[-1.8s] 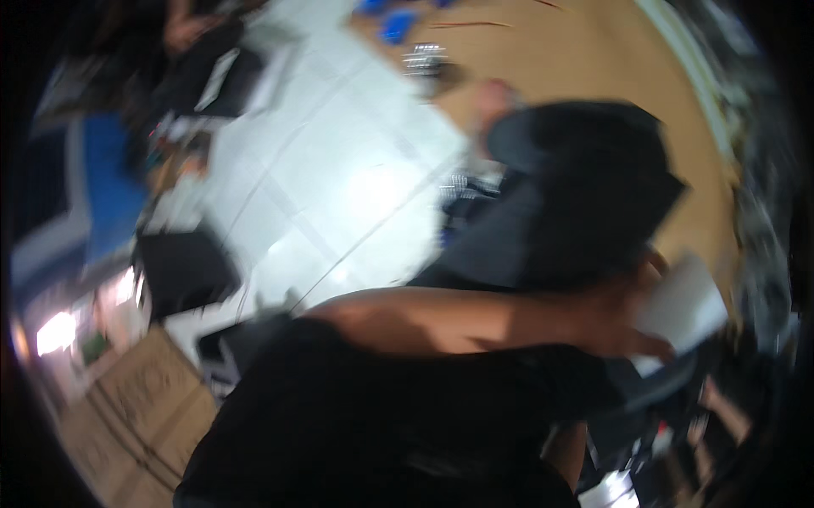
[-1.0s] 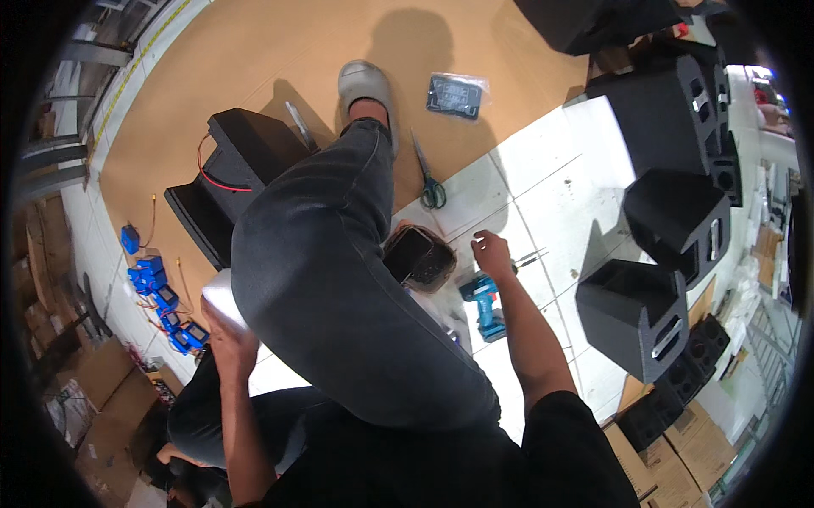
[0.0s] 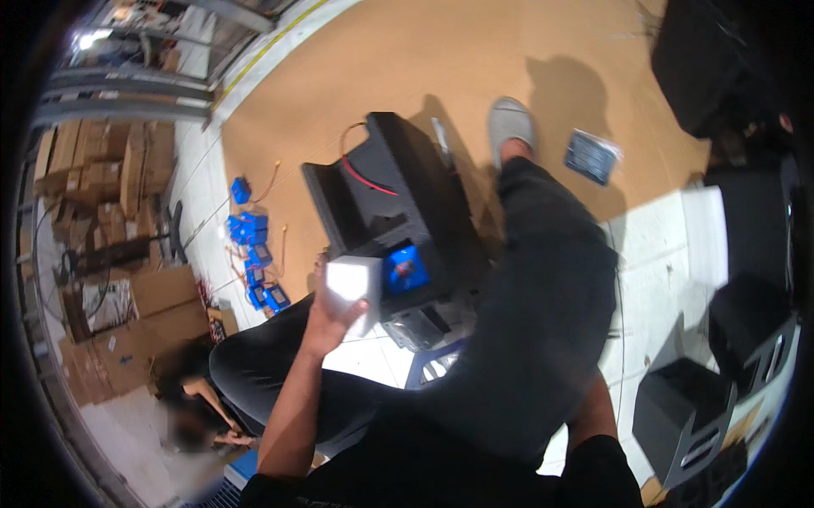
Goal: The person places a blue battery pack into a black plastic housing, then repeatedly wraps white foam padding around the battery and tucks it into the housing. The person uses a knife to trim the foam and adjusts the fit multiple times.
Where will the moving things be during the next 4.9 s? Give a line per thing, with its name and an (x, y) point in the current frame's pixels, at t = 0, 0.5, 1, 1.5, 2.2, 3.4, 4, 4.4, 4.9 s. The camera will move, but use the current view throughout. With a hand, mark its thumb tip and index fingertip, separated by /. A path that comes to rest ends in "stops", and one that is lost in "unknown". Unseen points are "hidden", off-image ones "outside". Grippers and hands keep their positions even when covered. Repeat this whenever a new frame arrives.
small white foam block: (352, 290) (362, 290) (369, 347) (371, 337) (365, 325) (370, 264) (368, 267) (368, 264) (357, 267)
long knife with black handle: (444, 146) (444, 146) hidden hidden (504, 258) (328, 339) (331, 324) (343, 321) (349, 317)
left hand: (367, 303)/(329, 263) (381, 317)/(344, 278) (371, 382)/(356, 327) (373, 373)/(355, 317) (367, 357)/(345, 309) (378, 295)/(349, 268) (374, 297)/(347, 272) (374, 295)/(346, 268) (383, 286)/(335, 247)
right hand: (534, 269)/(536, 265) (480, 199)/(483, 196) (476, 192)/(490, 189) (485, 188)/(497, 187) (582, 326)/(592, 311) (408, 327)/(416, 313) (414, 319)/(418, 302) (423, 319)/(423, 296) (409, 309)/(414, 292)

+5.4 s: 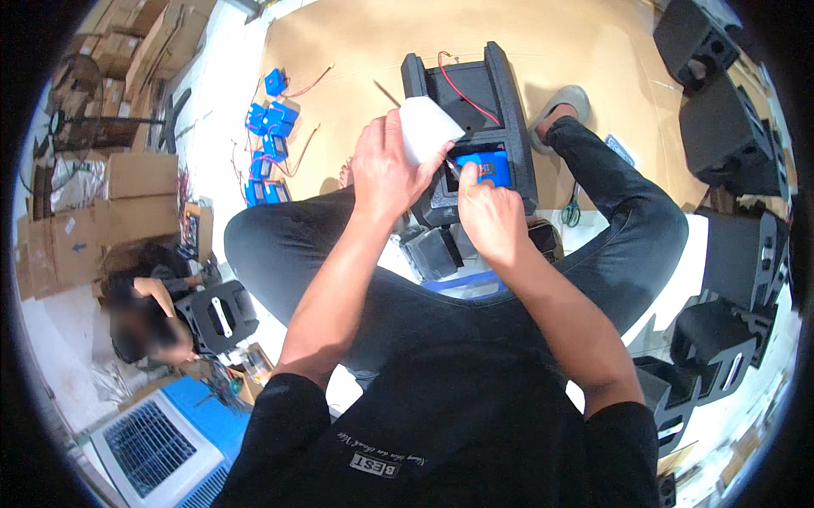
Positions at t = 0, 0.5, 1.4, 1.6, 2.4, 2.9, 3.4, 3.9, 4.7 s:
small white foam block: (427, 130) (359, 123) (440, 180) (448, 164) (466, 173) (454, 162) stops
white foam offcut: hidden (380, 178) (432, 256) stops
long knife with black handle: (446, 157) (555, 113) (533, 150) hidden hidden hidden hidden hidden hidden
left hand: (445, 147)/(394, 111) (310, 124)/(364, 117) (425, 165)/(434, 185) (431, 145)/(441, 183) (445, 198)/(421, 178) (449, 202)/(448, 177) (456, 203)/(451, 190) (457, 210)/(452, 206) (453, 203)/(451, 190)
right hand: (472, 188)/(476, 181) (551, 131)/(565, 130) (532, 159)/(536, 160) (494, 163)/(500, 135) (466, 175)/(458, 161) (461, 168)/(456, 153) (460, 164)/(461, 144) (456, 157)/(452, 138) (462, 167)/(462, 151)

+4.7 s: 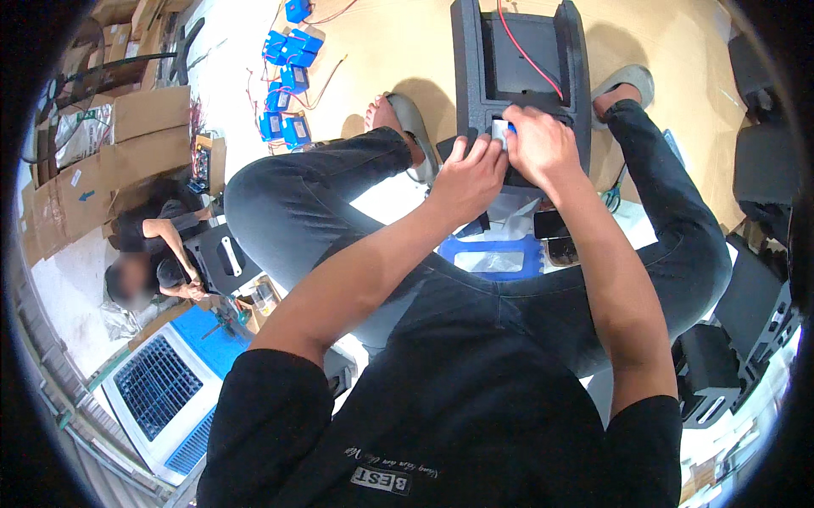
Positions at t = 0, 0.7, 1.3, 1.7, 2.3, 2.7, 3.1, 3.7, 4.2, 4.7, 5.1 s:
small white foam block: (500, 132) (502, 156) (502, 145) stops
white foam offcut: (459, 217) (459, 217) (459, 217) (459, 217) (489, 225) (506, 229) (509, 214) stops
large white foam slab: hidden hidden hidden hidden hidden hidden hidden hidden (728, 301) (701, 270) (704, 266)
left hand: (494, 174)/(494, 159) (491, 194)/(498, 121) (491, 200)/(497, 126) (491, 193)/(490, 126) (461, 248)/(454, 211) (496, 245)/(475, 212) (506, 277)/(497, 268) (468, 378)/(472, 344) (332, 238)/(259, 193) (236, 219)/(199, 196) (280, 222)/(219, 193)
right hand: (511, 136)/(514, 117) (517, 173)/(506, 138) (522, 183)/(509, 157) (590, 187)/(584, 158) (615, 143)/(616, 127) (632, 142)/(635, 128) (623, 141)/(627, 132) (732, 193)/(739, 168) (682, 238)/(702, 226) (687, 289)/(703, 295) (701, 281)/(713, 292)

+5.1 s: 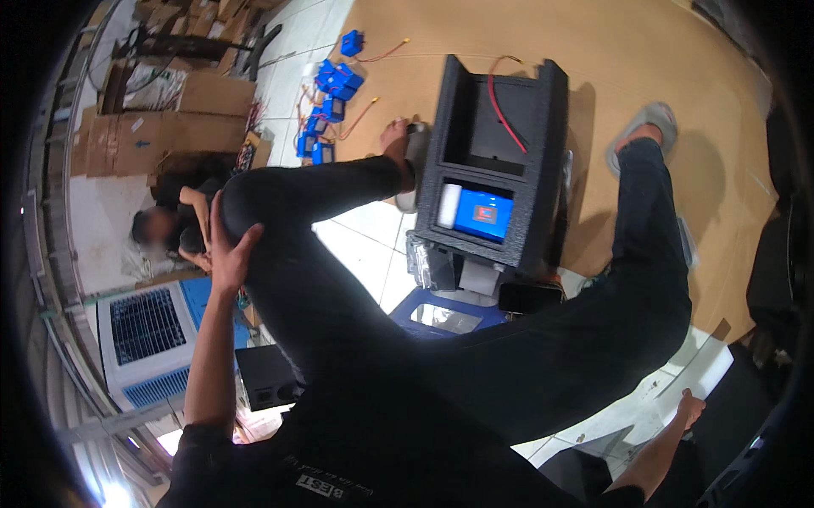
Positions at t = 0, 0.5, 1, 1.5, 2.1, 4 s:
large white foam slab: (697, 375) (730, 246) (335, 181) (346, 142) (408, 137) (356, 128)
left hand: (257, 226)/(224, 192) (373, 208)/(401, 86) (372, 157)/(391, 134) (378, 157)/(430, 108) (492, 195)/(500, 179) (338, 149)/(320, 84)
right hand: (687, 391)/(699, 405) (691, 345)/(714, 323) (584, 202)/(604, 194) (577, 245)/(594, 242) (575, 239)/(587, 236) (567, 233)/(574, 238)

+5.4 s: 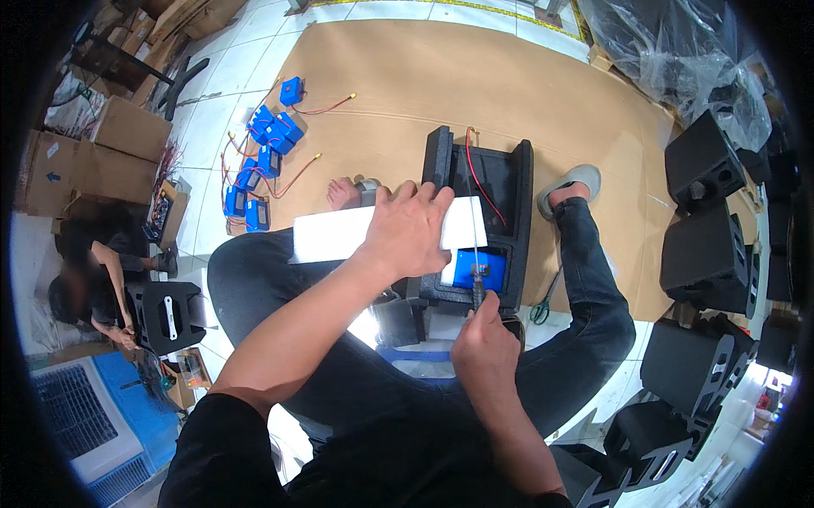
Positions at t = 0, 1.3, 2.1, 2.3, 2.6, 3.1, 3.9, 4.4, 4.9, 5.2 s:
long knife with black handle: (477, 260) (473, 255) (469, 257) (474, 261) (476, 250) (558, 187) hidden hidden hidden hidden
large white foam slab: (382, 231) (380, 222) (384, 214) (381, 212) (372, 192) (412, 271) (396, 335) stops
thin white foam slice: hidden hidden hidden hidden hidden hidden (470, 247) (474, 238) (482, 242) (487, 236)
left hand: (437, 253)/(437, 202) (440, 244)/(439, 201) (444, 237)/(447, 186) (462, 235)/(479, 190) (461, 226)/(472, 176) (395, 273)/(374, 233) (442, 254)/(448, 236) (445, 246)/(446, 225) (444, 236)/(442, 225) (453, 227)/(454, 213)
right hand: (473, 319)/(490, 296) (471, 308)/(484, 291) (468, 298)/(479, 286) (467, 304)/(478, 288) (489, 299)/(500, 287) (547, 231)/(558, 225) (536, 236)/(539, 222) (508, 249)/(503, 231) (507, 247)/(505, 234) (514, 231)/(511, 217)

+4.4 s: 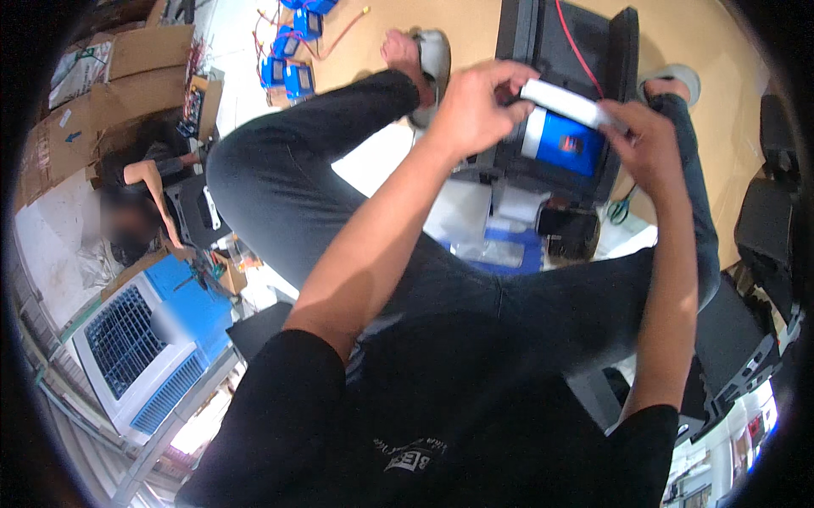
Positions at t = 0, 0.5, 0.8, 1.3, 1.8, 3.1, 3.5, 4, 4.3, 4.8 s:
thin white foam slice: (567, 104) (579, 112) (585, 106) (609, 108) (612, 125) (566, 113) (556, 104) (563, 115) (549, 111) (553, 111)
left hand: (530, 107)/(532, 81) (530, 94)/(528, 81) (544, 84)/(546, 66) (579, 79)/(582, 71) (574, 103)/(577, 91) (545, 94)/(551, 95) (529, 100)/(526, 70) (537, 114)/(537, 101) (536, 121)/(536, 106) (541, 132)/(534, 115)
right hand: (608, 129)/(603, 105) (609, 125)/(606, 108) (615, 109)/(612, 92) (628, 123)/(628, 105) (627, 136)/(626, 124) (563, 122)/(570, 103) (558, 111)/(561, 95) (567, 121)/(567, 103) (553, 120)/(558, 106) (553, 117)/(562, 108)

